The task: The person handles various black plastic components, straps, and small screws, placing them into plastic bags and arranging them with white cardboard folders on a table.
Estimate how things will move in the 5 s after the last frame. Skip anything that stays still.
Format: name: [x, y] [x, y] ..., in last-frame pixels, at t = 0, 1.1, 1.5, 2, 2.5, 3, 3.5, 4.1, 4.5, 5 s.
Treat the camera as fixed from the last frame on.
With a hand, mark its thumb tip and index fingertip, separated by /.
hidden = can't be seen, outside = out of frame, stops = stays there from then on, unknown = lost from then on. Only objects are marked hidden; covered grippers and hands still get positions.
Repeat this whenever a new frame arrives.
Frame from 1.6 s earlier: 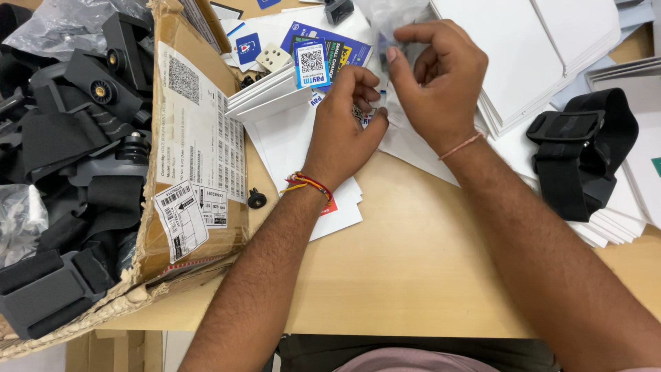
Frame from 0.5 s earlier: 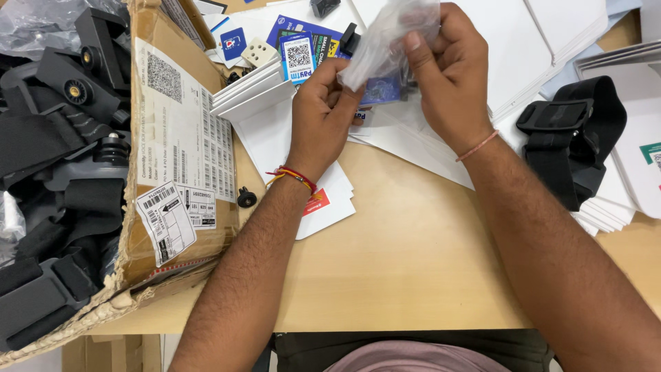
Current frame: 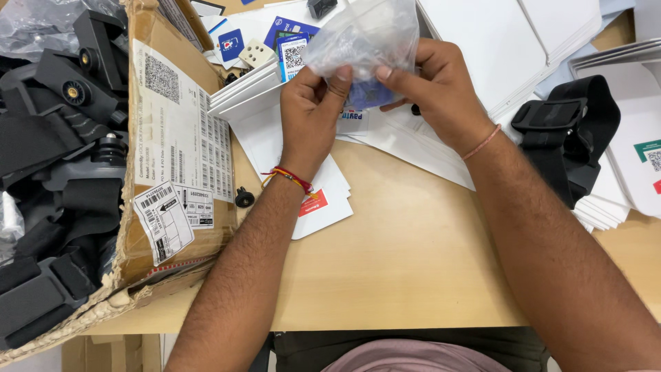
clear plastic bag with black and blue item: [364, 54] [368, 67] [364, 81] [366, 77] [353, 89] [358, 91] [357, 62] [355, 73] [358, 42] [87, 175]
left hand: [346, 72]/[352, 72] [331, 73]/[345, 68] [328, 92]/[328, 57] [338, 66]/[348, 63] [328, 79]/[335, 72] [322, 93]/[324, 77] [341, 73]/[334, 49] [333, 75]/[330, 56] [362, 101]/[345, 65] [372, 102]/[369, 85]
right hand: [382, 71]/[376, 67] [382, 71]/[377, 67] [377, 79]/[385, 57] [393, 71]/[400, 35] [391, 82]/[371, 79] [367, 90]/[367, 71] [374, 74]/[383, 47] [381, 78]/[378, 59] [388, 51]/[388, 37] [92, 210]/[70, 173]

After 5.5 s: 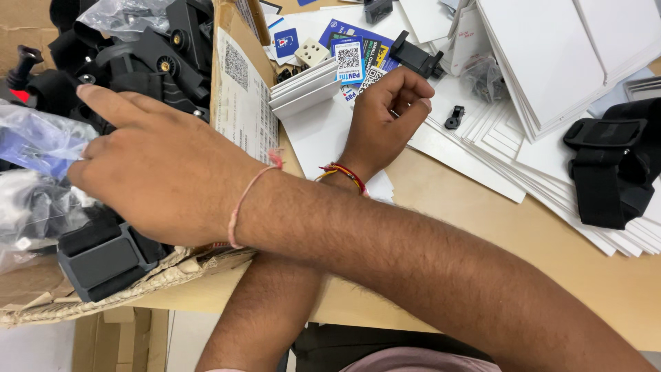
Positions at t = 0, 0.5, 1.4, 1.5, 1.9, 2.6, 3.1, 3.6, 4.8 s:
clear plastic bag with black and blue item: [39, 139] [83, 161] stops
black phone holder clamp: [416, 56] [416, 56] [429, 62] [431, 62] [411, 53] [392, 61] [392, 73] [391, 73] [122, 175]
left hand: [426, 102]/[425, 96] [427, 96]/[426, 88] [415, 99]/[404, 61] [414, 99]/[403, 62] [410, 75]/[413, 69] [415, 75]/[406, 59] [399, 59]/[403, 65] [399, 61]/[402, 61] [399, 70]/[414, 82]
right hand: [113, 183]/[79, 170] [270, 171]/[254, 160] [423, 100]/[425, 71] [423, 101]/[423, 75] [417, 98]/[427, 73] [426, 79]/[429, 66] [427, 85]/[436, 74] [426, 80]/[436, 65] [233, 191]/[190, 209]

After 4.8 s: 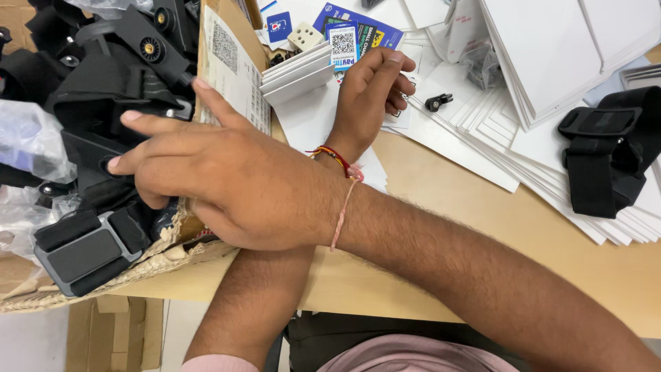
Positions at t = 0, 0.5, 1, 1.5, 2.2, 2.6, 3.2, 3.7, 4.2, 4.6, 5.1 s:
black phone holder clamp: [98, 165] [117, 163] stops
small zip bag of black parts: [481, 64] [481, 64] [466, 77] [452, 91] [429, 65] [427, 57] [413, 70] [428, 75] [435, 78] [421, 80] [419, 74]
small black mount adapter: [438, 102] [438, 102] [438, 102] [432, 107] [419, 118] stops
left hand: [394, 58]/[410, 71] [406, 76]/[410, 80] [432, 119]/[442, 86] [432, 118]/[433, 99] [409, 89]/[407, 47] [412, 82]/[398, 30] [412, 82]/[410, 53] [424, 100]/[429, 62] [434, 109]/[435, 70] [431, 104]/[424, 74] [427, 92]/[422, 61]
right hand: [212, 183]/[165, 201] [369, 86]/[350, 89] [478, 88]/[469, 55] [463, 102]/[461, 83] [455, 92]/[457, 88] [447, 100]/[469, 73] [430, 104]/[445, 74] [435, 95]/[443, 83] [436, 87]/[452, 71] [440, 81]/[447, 89] [433, 97]/[442, 69]

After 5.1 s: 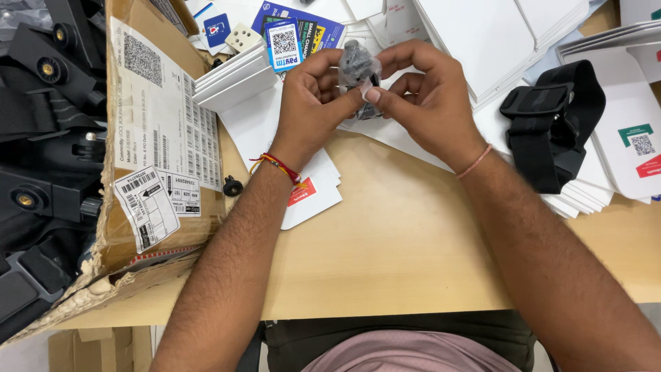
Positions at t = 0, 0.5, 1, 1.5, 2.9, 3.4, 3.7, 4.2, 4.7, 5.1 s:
small zip bag of black parts: [358, 70] [369, 76] [352, 76] [360, 75] [249, 62] outside outside stops
black elastic head strap with mount: [553, 124] [553, 124] [553, 124] [553, 124] [553, 124] [553, 124] [553, 124] [553, 124] [545, 147] [435, 121]
left hand: [369, 88]/[361, 57] [364, 98]/[369, 61] [357, 86]/[353, 67] [354, 79]/[360, 62] [310, 80]/[324, 67] [316, 66]/[345, 84] [323, 67]/[349, 84] [341, 74]/[353, 79] [345, 80]/[352, 83] [364, 91]/[369, 80]
right hand: [373, 93]/[378, 64] [386, 79]/[389, 74] [368, 97]/[367, 83] [377, 86]/[375, 73] [265, 111]/[260, 64] outside [83, 141]/[57, 118] [380, 84]/[380, 74] [501, 150]/[522, 93] [447, 96]/[454, 55]

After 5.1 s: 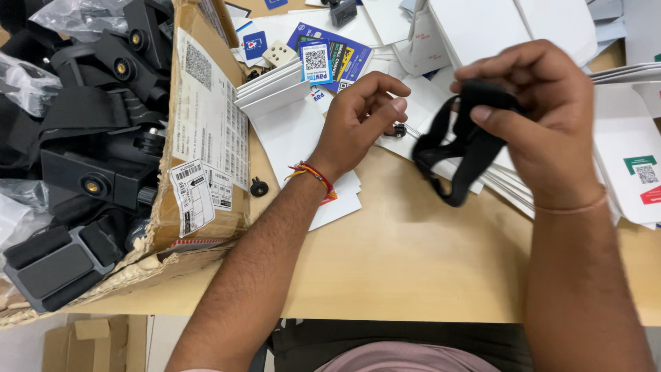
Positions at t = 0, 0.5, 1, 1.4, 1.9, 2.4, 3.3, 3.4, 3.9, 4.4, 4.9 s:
black elastic head strap with mount: [467, 134] [404, 126] [411, 122] [392, 116] [401, 112] [398, 120] [409, 128] [406, 128] [395, 101] [392, 89] [407, 89]
left hand: [401, 105]/[405, 96] [396, 86]/[394, 80] [396, 115]/[406, 78] [382, 92]/[394, 86] [392, 92]/[387, 81] [392, 110]/[401, 76] [408, 115]/[392, 94] [410, 116]/[392, 85] [393, 83]/[385, 85] [383, 77]/[369, 81] [397, 88]/[378, 99]
right hand: [480, 113]/[489, 79] [425, 116]/[427, 77] [441, 97]/[436, 102] [416, 129]/[427, 81] [436, 129]/[428, 88] [414, 116]/[423, 91] [417, 109]/[439, 99] [416, 111]/[435, 102] [398, 126]/[427, 70] [416, 115]/[420, 113] [397, 123]/[434, 92]

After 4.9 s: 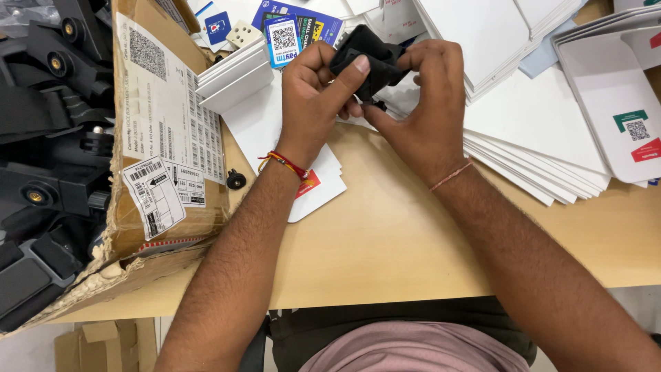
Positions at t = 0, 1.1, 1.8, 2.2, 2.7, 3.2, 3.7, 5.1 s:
black elastic head strap with mount: [369, 64] [379, 71] [377, 86] [369, 80] [381, 74] [386, 63] [381, 56] [383, 74]
left hand: [361, 64]/[342, 78] [359, 57]/[340, 67] [355, 55]/[345, 65] [339, 47]/[350, 59] [355, 56]/[367, 72] [379, 95]/[377, 79] [384, 90]/[336, 21] [379, 88]/[364, 63]
right hand: [367, 103]/[402, 64] [430, 63]/[413, 51] [395, 76]/[397, 92] [397, 63]/[408, 55] [389, 83]/[403, 47] [406, 72]/[399, 55] [390, 91]/[388, 53] [388, 85]/[390, 72]

